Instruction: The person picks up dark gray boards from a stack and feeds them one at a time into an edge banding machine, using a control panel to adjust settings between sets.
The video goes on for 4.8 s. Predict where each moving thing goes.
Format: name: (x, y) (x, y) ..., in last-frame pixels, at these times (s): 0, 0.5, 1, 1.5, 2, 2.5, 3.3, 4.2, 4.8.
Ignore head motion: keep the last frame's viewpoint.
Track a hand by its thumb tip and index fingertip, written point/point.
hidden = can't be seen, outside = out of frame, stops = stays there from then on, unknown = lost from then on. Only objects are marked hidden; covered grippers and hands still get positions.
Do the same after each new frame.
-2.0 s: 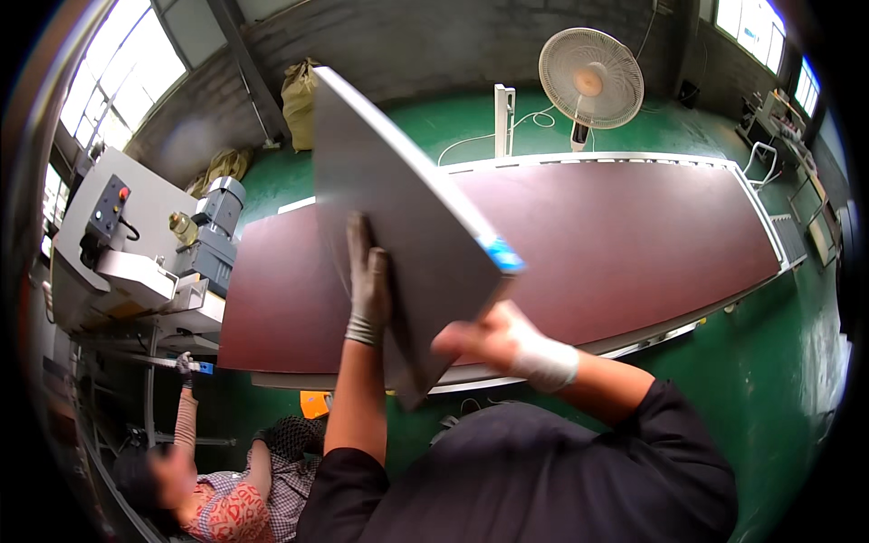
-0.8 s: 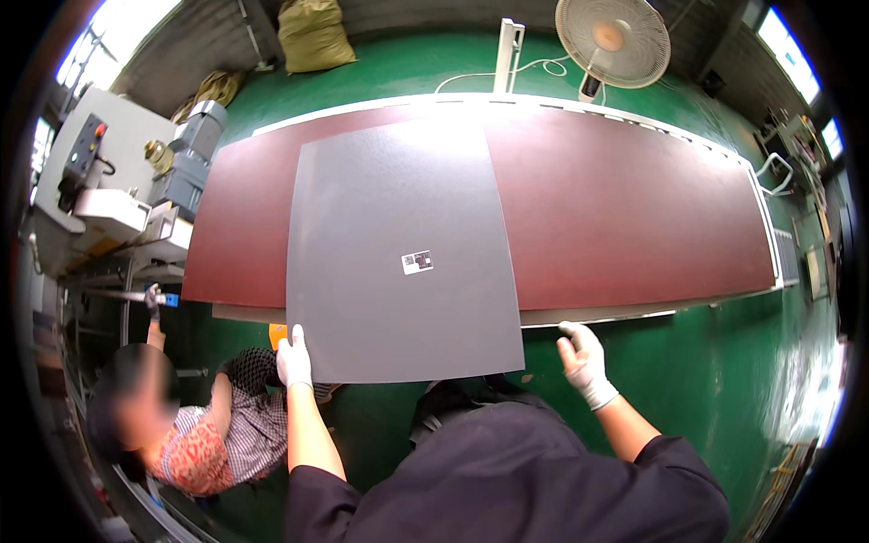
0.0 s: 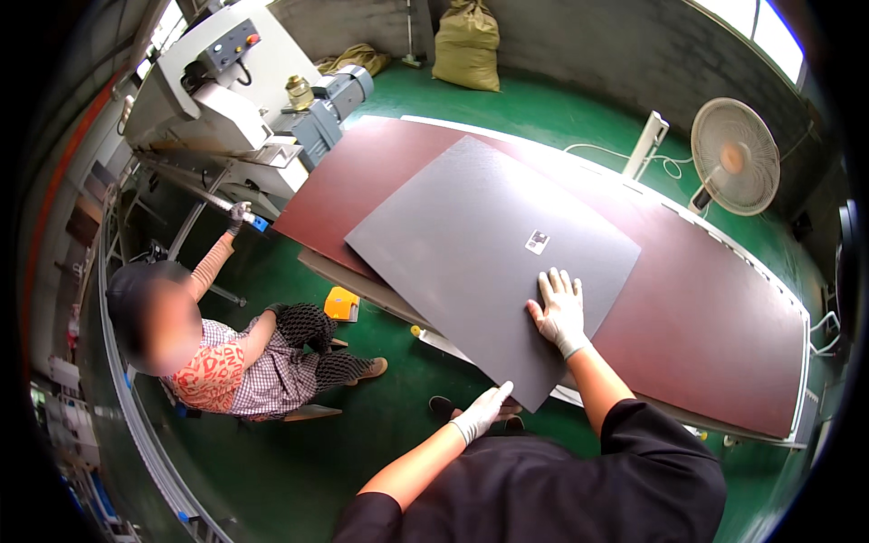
dark gray board: (492, 247) (494, 205) (462, 199) (310, 331) (158, 491) hidden hidden hidden hidden
left hand: (506, 382)/(518, 393) (371, 488)/(378, 493) (499, 539)/(499, 537) outside outside outside (177, 495)/(182, 497) (127, 409)/(131, 412) (114, 371)/(118, 375)
right hand: (535, 302)/(548, 275) (548, 238)/(546, 214) (507, 255)/(513, 245) (313, 508)/(310, 507) (181, 493)/(181, 491) (178, 472)/(166, 454) (135, 392)/(135, 383) (119, 327)/(125, 325) (113, 295)/(116, 292)

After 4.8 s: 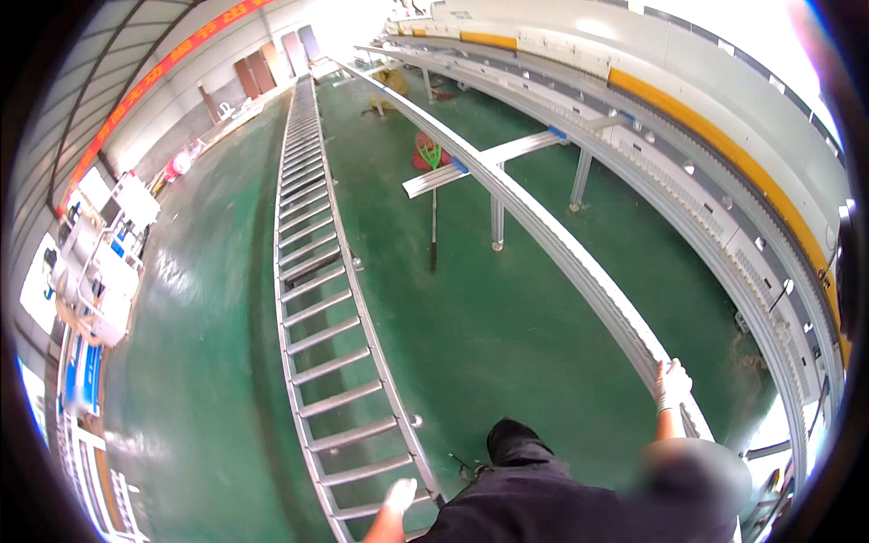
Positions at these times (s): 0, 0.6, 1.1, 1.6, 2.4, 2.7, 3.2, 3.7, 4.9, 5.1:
left hand: (414, 480)/(412, 485) (366, 420)/(368, 416) (302, 215)/(302, 222) (322, 227)/(324, 230) (309, 133)/(309, 137) (311, 153)/(311, 156) (300, 116)/(299, 119) (306, 123)/(306, 126) (311, 101)/(310, 103) (307, 93)/(306, 96)
right hand: (662, 362)/(676, 361) (523, 192)/(535, 201) (486, 158)/(503, 168) (421, 111)/(431, 119) (391, 97)/(394, 97) (373, 83)/(378, 85) (364, 78)/(369, 80) (357, 74)/(361, 77) (337, 67)/(339, 66) (337, 68)/(340, 66)

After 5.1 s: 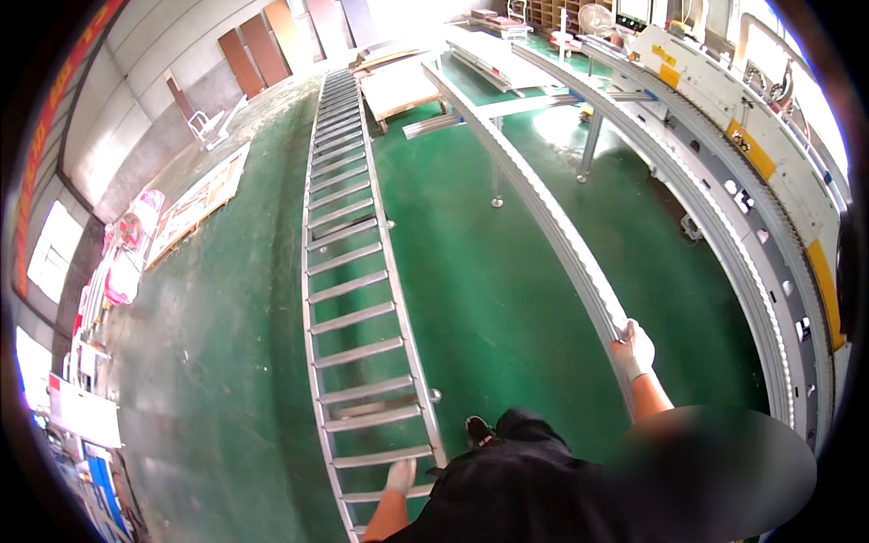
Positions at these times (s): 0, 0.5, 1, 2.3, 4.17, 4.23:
left hand: (416, 462)/(410, 462) (387, 317)/(388, 323) (359, 294)/(359, 301) (394, 94)/(391, 94) (585, 3)/outside (587, 5)/outside
right hand: (617, 341)/(630, 322) (548, 216)/(561, 217) (508, 121)/(514, 137) (448, 79)/(448, 86) (597, 71)/(600, 75) (604, 68)/(609, 72)

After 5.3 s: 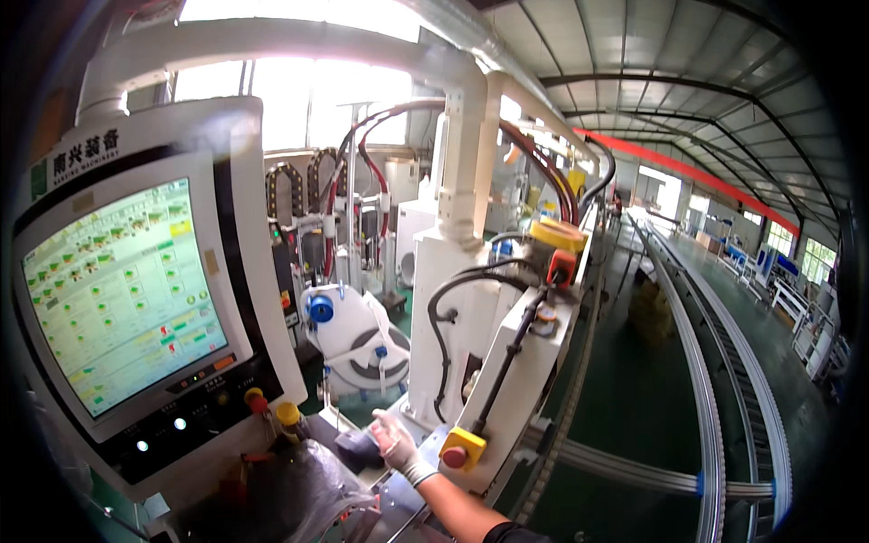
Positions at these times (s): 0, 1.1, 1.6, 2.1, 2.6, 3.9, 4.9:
right hand: (374, 428)/(376, 413) (363, 449)/(357, 425) (365, 455)/(353, 435) (368, 454)/(354, 434) (370, 455)/(354, 436) (361, 457)/(351, 437) (360, 454)/(350, 435)

